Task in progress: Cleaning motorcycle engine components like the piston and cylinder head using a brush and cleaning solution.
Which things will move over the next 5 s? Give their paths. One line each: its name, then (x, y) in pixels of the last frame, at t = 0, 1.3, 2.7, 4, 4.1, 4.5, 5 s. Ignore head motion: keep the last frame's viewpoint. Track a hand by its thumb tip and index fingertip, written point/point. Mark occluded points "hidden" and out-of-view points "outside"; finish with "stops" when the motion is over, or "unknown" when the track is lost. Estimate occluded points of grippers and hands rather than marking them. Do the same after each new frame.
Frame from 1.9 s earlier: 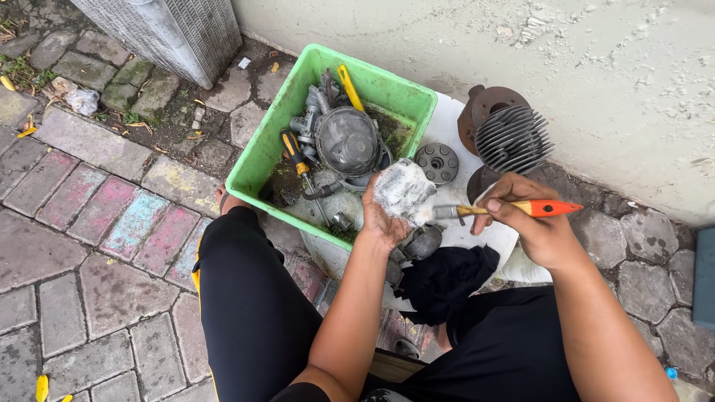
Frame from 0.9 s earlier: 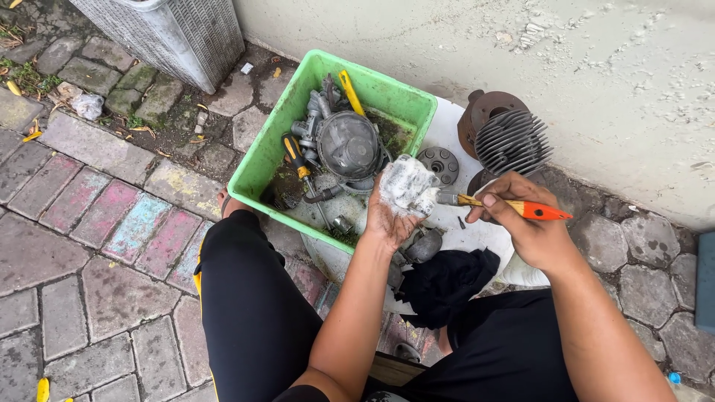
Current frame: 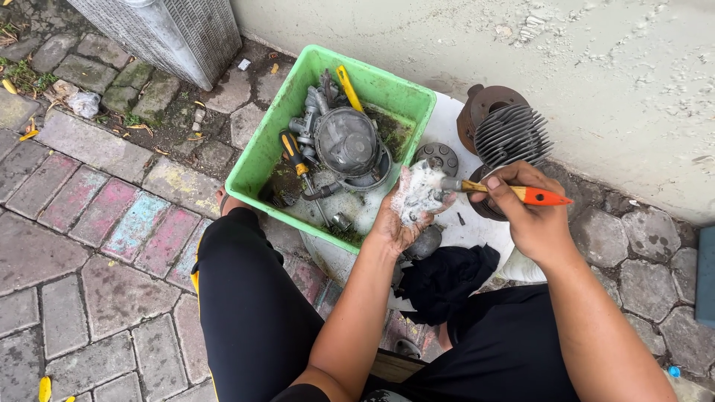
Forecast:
soapy metal engine part: (419, 191) (419, 190) (413, 195) (403, 206) stops
orange-handled paintbrush: (503, 192) (485, 205) (498, 200) (494, 209) stops
left hand: (407, 166)/(433, 173) (401, 174)/(392, 168) (394, 170)/(428, 177) (388, 178)/(414, 174) (389, 175)/(416, 173) (393, 174)/(421, 179) (393, 172)/(422, 182)
right hand: (487, 182)/(482, 190) (469, 199)/(467, 203) (487, 190)/(485, 198) (481, 203)/(476, 202) (481, 201)/(476, 201) (475, 196)/(474, 211) (473, 199)/(470, 214)

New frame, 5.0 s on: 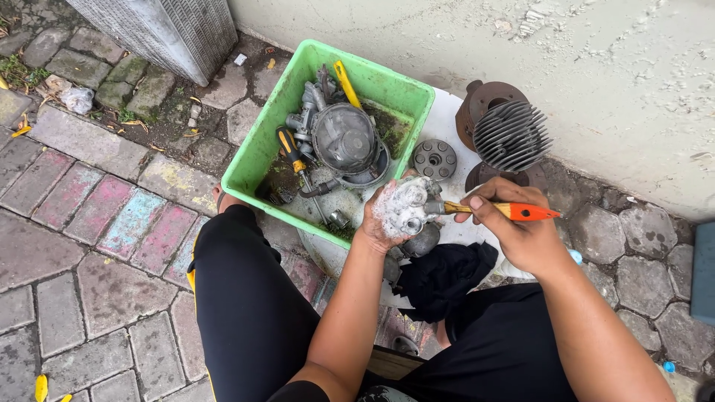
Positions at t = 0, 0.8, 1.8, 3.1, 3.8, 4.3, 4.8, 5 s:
soapy metal engine part: (403, 205) (408, 195) (412, 188) (399, 186) (410, 208) (414, 211) stops
orange-handled paintbrush: (489, 210) (475, 219) (488, 207) (484, 204) (509, 204) (495, 209) (492, 207) (483, 208)
left hand: (392, 169)/(421, 180) (393, 175)/(414, 161) (380, 164)/(424, 166) (376, 172)/(408, 159) (394, 179)/(419, 176) (399, 184)/(424, 176) (404, 185)/(429, 172) (410, 192)/(431, 175)
right hand: (473, 196)/(469, 213) (453, 211)/(455, 222) (468, 199)/(469, 210) (466, 196)/(464, 203) (495, 189)/(487, 199) (474, 207)/(478, 207) (470, 213)/(468, 206) (470, 212)/(463, 211)

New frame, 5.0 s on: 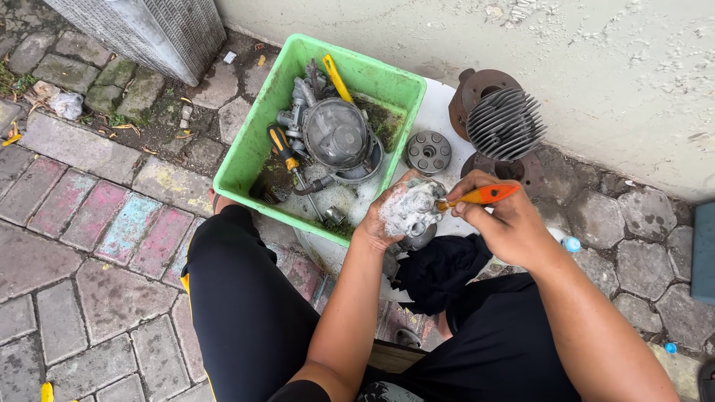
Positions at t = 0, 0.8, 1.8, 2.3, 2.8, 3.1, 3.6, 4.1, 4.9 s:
soapy metal engine part: (410, 207) (412, 191) (406, 180) (413, 189) (418, 189) (414, 185) (405, 188) (409, 189) (414, 188)
orange-handled paintbrush: (473, 198) (494, 204) (476, 194) (491, 203) (492, 204) (494, 201) (483, 207) (482, 206) (499, 201)
left hand: (401, 185)/(422, 167) (375, 160)/(418, 164) (401, 166)/(411, 167) (399, 209)/(410, 203) (414, 206)/(419, 201) (409, 200)/(410, 198) (396, 195)/(395, 198) (402, 198)/(398, 201) (407, 200)/(411, 198)
right hand: (459, 203)/(452, 202) (478, 194)/(474, 200) (461, 190)/(463, 199) (471, 196)/(464, 196) (477, 196)/(466, 198) (480, 195)/(472, 202) (470, 196)/(458, 206) (468, 197)/(458, 208) (489, 183)/(483, 200)

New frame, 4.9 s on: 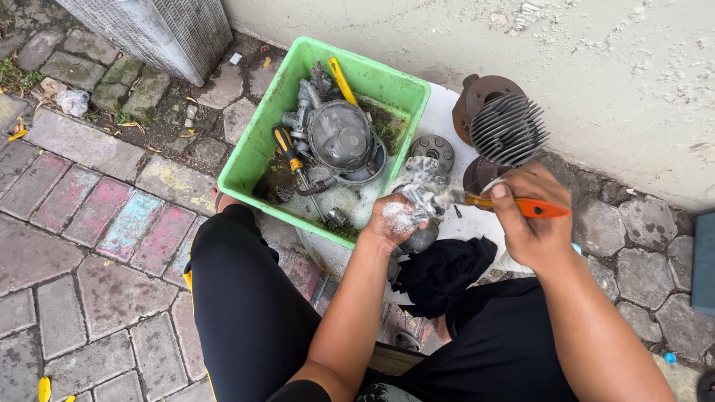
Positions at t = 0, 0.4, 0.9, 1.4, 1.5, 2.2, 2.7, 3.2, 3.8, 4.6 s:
soapy metal engine part: (419, 191) (415, 188) (420, 191) (410, 186) (409, 186) (410, 184) (408, 186) (408, 187) (414, 183) (405, 92)
orange-handled paintbrush: (505, 204) (492, 204) (500, 199) (498, 196) (495, 199) (494, 200) (495, 202) (490, 204) (491, 199) (528, 174)
left hand: (412, 203)/(416, 201) (412, 200)/(416, 196) (415, 204)/(417, 199) (407, 195)/(414, 188) (403, 196)/(412, 189) (406, 195)/(409, 193) (404, 198)/(409, 195) (406, 194)/(409, 195) (413, 199)/(415, 194) (410, 126)/(396, 77)
right hand: (495, 186)/(489, 203) (483, 188)/(480, 207) (487, 183)/(478, 206) (493, 184)/(475, 195) (487, 186)/(471, 195) (486, 187)/(471, 198) (489, 188)/(474, 199) (485, 186)/(472, 198) (481, 186)/(468, 201) (520, 162)/(515, 183)

